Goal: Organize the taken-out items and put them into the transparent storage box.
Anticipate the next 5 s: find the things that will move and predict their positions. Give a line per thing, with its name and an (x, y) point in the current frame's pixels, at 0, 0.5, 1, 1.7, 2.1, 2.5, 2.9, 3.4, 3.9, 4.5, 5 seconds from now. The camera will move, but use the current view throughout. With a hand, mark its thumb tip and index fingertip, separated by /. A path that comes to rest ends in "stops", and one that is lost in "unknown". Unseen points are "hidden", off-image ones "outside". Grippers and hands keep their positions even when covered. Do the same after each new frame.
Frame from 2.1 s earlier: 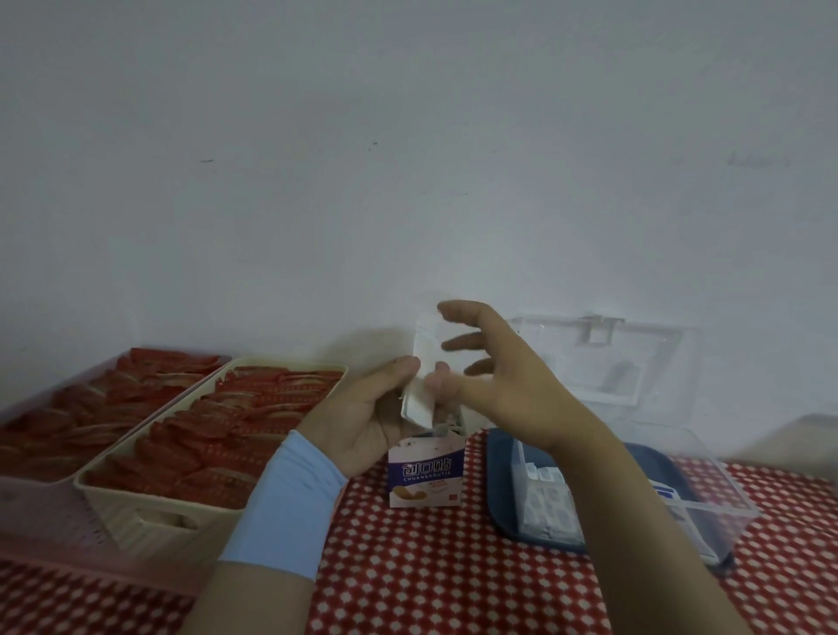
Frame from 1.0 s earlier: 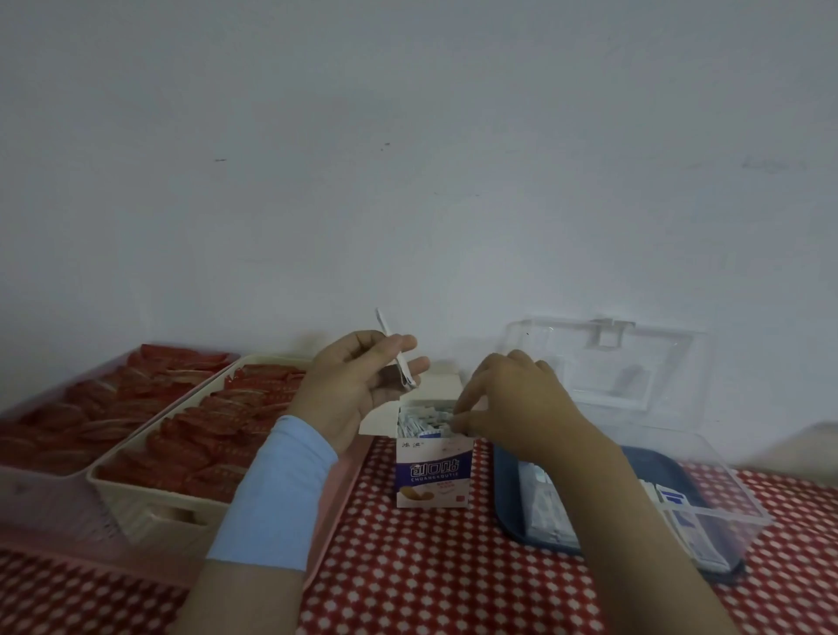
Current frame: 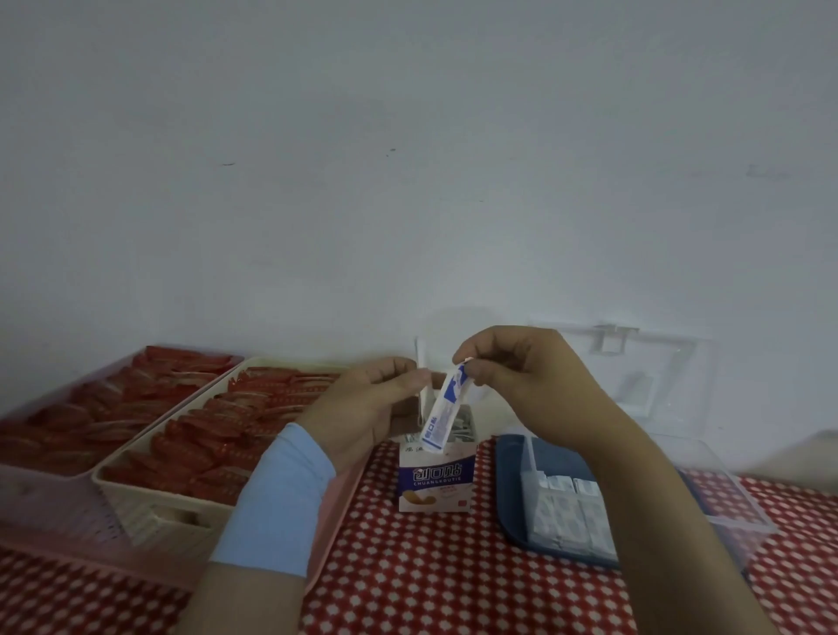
stack of blue-and-white wrapped bandages: (423, 380) (428, 376) (434, 385) (520, 407) (577, 412) (592, 439) (551, 473) (545, 499) stops
left hand: (433, 372)/(436, 384) (430, 368)/(456, 371) (447, 382)/(460, 379) (513, 410)/(505, 416) (538, 427)/(531, 396) (477, 451)/(465, 394) (520, 419)/(514, 456) (524, 426)/(525, 464) (486, 383)/(495, 407) (442, 455)/(431, 385) (423, 407)/(438, 396)
right hand: (469, 365)/(457, 369) (426, 411)/(438, 370) (417, 437)/(436, 386) (528, 391)/(515, 386) (577, 394)/(571, 401) (601, 429)/(600, 439) (555, 472)/(560, 473) (544, 479)/(559, 469) (572, 420)/(577, 434) (438, 420)/(425, 421) (440, 386)/(440, 391)

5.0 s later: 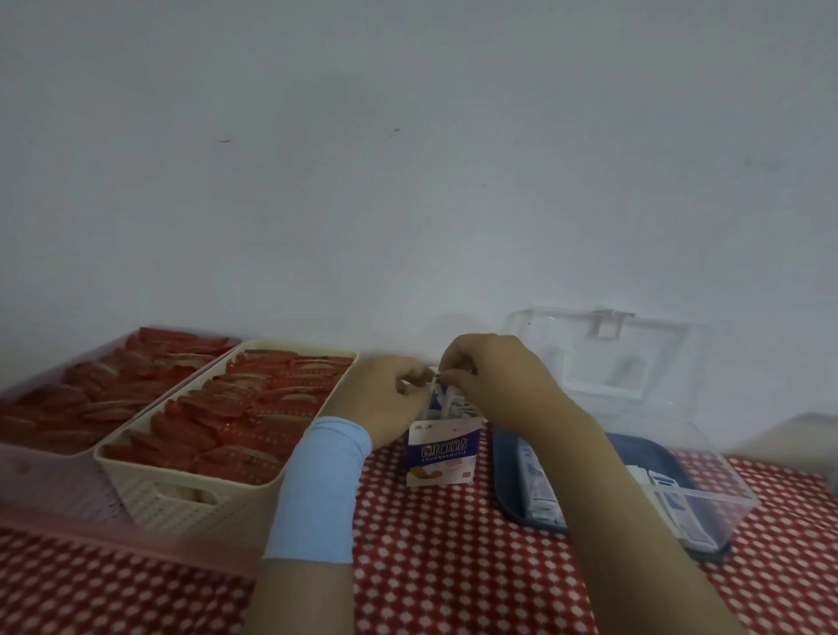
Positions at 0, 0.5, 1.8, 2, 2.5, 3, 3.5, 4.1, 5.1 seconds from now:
stack of pale printed wrapped bandages: (436, 393) (385, 344) (405, 359) (405, 360) (450, 387) (457, 379) (439, 368) (442, 376) (536, 381)
left hand: (425, 389)/(439, 379) (370, 330)/(378, 332) (389, 350)/(398, 341) (389, 349)/(400, 343) (453, 354)/(459, 350) (460, 361)/(476, 370) (440, 348)/(462, 349) (449, 357)/(461, 357) (534, 391)/(534, 382)
right hand: (442, 368)/(441, 373) (423, 395)/(433, 404) (468, 368)/(446, 361) (463, 374)/(443, 376) (459, 346)/(455, 354) (469, 341)/(458, 325) (426, 439)/(445, 371) (434, 386)/(437, 335) (543, 384)/(545, 396)

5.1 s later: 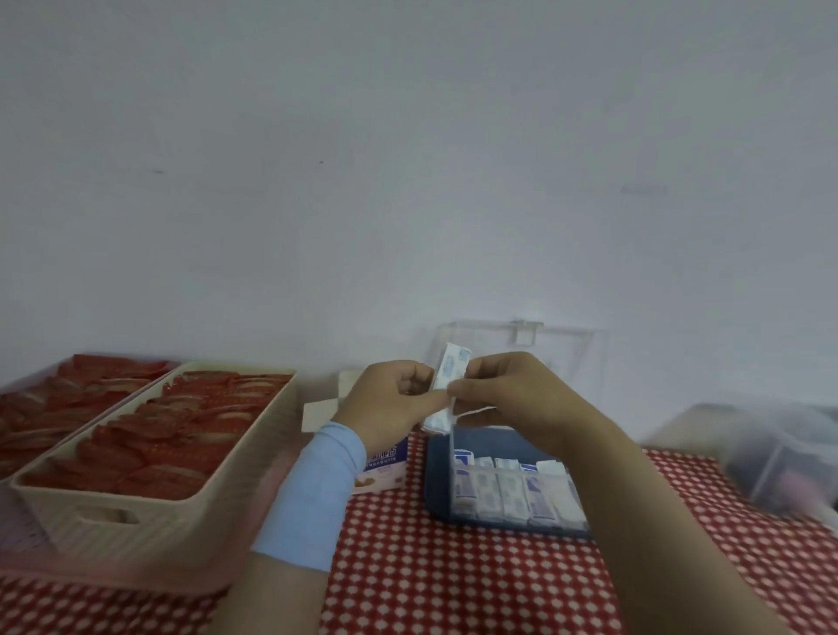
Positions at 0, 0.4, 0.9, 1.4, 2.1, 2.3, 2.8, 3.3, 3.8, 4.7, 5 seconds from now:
stack of pale printed wrapped bandages: (446, 386) (502, 410) (486, 461) (487, 479) hidden hidden hidden hidden hidden hidden hidden
stack of white wrapped bandages: hidden hidden hidden hidden hidden hidden (367, 405) (387, 394) (378, 369) (360, 374) (366, 369)
left hand: (447, 395)/(448, 387) (474, 402)/(466, 412) (461, 426)/(445, 449) (458, 427)/(446, 451) (377, 429)/(363, 380) (375, 434)/(364, 376) (370, 408)/(376, 398) (364, 390)/(366, 397) (356, 339)/(373, 353) (366, 346)/(392, 359) (370, 360)/(397, 372)
right hand: (451, 388)/(453, 400) (507, 413)/(514, 422) (488, 461)/(499, 471) (493, 471)/(504, 466) (391, 382)/(378, 383) (384, 404)/(375, 401) (388, 397)/(385, 397) (402, 371)/(399, 376) (406, 341)/(399, 350) (347, 433)/(378, 387) (344, 428)/(379, 384)

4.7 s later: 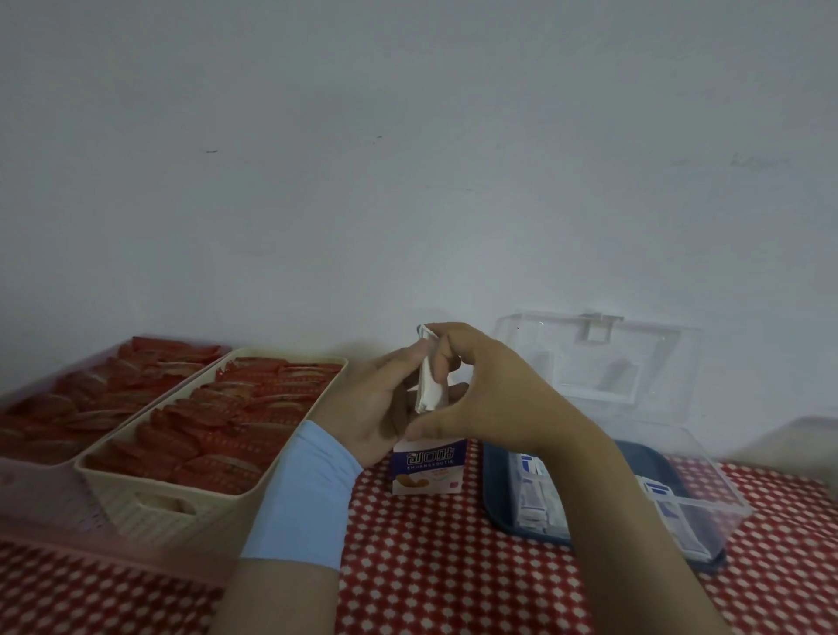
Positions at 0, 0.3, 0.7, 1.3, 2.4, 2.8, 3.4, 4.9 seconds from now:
stack of white wrapped bandages: (428, 371) (435, 365) (447, 395) (557, 406) (591, 489) (593, 501) stops
left hand: (430, 339)/(455, 353) (434, 354)/(461, 368) (456, 379)/(471, 388) (541, 415)/(546, 410) (599, 521)/(575, 494) (592, 518)/(565, 506) (597, 518)/(588, 494) (400, 363)/(404, 365)
right hand: (411, 434)/(445, 384) (409, 429)/(446, 382) (453, 367)/(451, 344) (563, 377)/(557, 381) (585, 472)/(597, 476) (601, 460)/(613, 464) (608, 457)/(612, 465) (434, 377)/(428, 366)

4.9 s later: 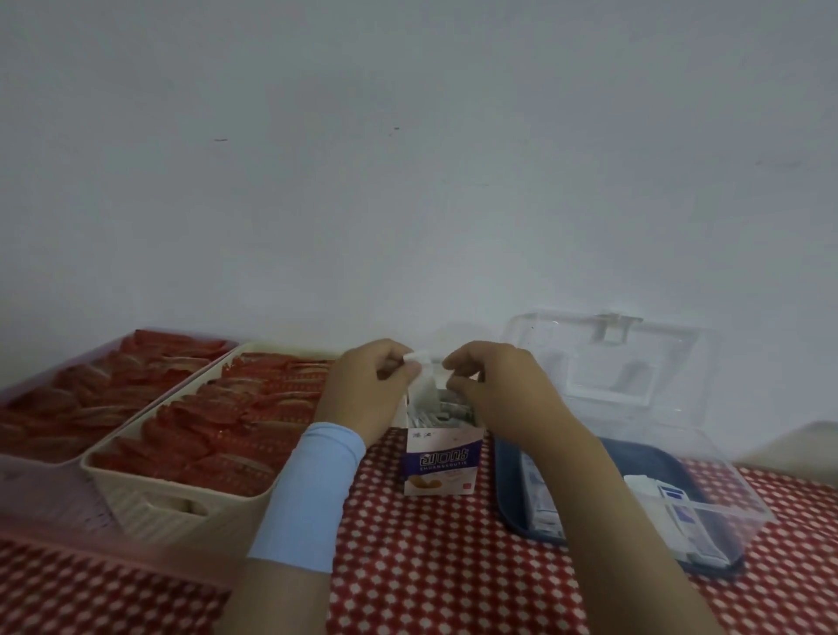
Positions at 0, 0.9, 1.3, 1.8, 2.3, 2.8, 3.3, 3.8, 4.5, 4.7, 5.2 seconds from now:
stack of white patterned wrapped bandages: (424, 382) (392, 354) (438, 378) (450, 381) (425, 361) (426, 380) (452, 391) (538, 416) (689, 427) (682, 470) (645, 495)
left hand: (415, 362)/(419, 364) (377, 333)/(374, 309) (432, 341)/(432, 341) (441, 347)/(467, 356) (425, 348)/(453, 348) (433, 355)/(448, 365) (444, 376)/(470, 373) (521, 404)/(524, 403) (644, 421)/(627, 417) (660, 501)/(625, 464) (625, 538)/(589, 521)
right hand: (449, 376)/(442, 365) (480, 347)/(462, 345) (455, 343)/(445, 350) (456, 339)/(446, 318) (418, 410)/(442, 382) (408, 443)/(438, 394) (453, 375)/(449, 368) (529, 381)/(520, 381) (655, 402)/(654, 402) (665, 447)/(665, 453) (630, 481)/(638, 475)

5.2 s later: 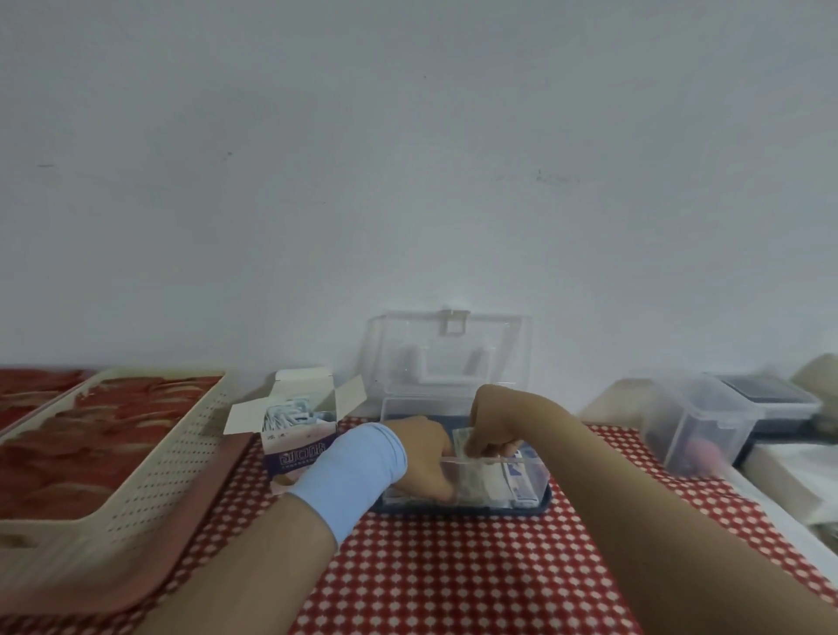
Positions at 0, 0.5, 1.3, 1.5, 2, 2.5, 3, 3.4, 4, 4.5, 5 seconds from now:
stack of white patterned wrapped bandages: (467, 458) (481, 470) (476, 470) (474, 470) (471, 470) hidden hidden hidden hidden hidden hidden
bunch of white and blue wrapped bandages: hidden hidden hidden hidden hidden hidden hidden (287, 397) (293, 398) (272, 373) (281, 376)
left hand: (453, 497)/(434, 488) (473, 493)/(454, 488) (495, 503)/(492, 471) (494, 502)/(499, 461) (424, 397)/(433, 390) (250, 403)/(268, 393) (259, 400)/(277, 384) (283, 391)/(287, 394) (272, 385)/(275, 393) (245, 345)/(252, 351) (271, 350)/(285, 358)
right hand: (471, 449)/(480, 443) (480, 445)/(491, 442) (500, 423)/(494, 424) (499, 437)/(497, 436) (465, 363)/(451, 371) (298, 395)/(290, 395) (301, 397)/(290, 407) (302, 376)/(288, 368) (314, 393)/(301, 365) (299, 350)/(267, 327) (289, 355)/(269, 316)

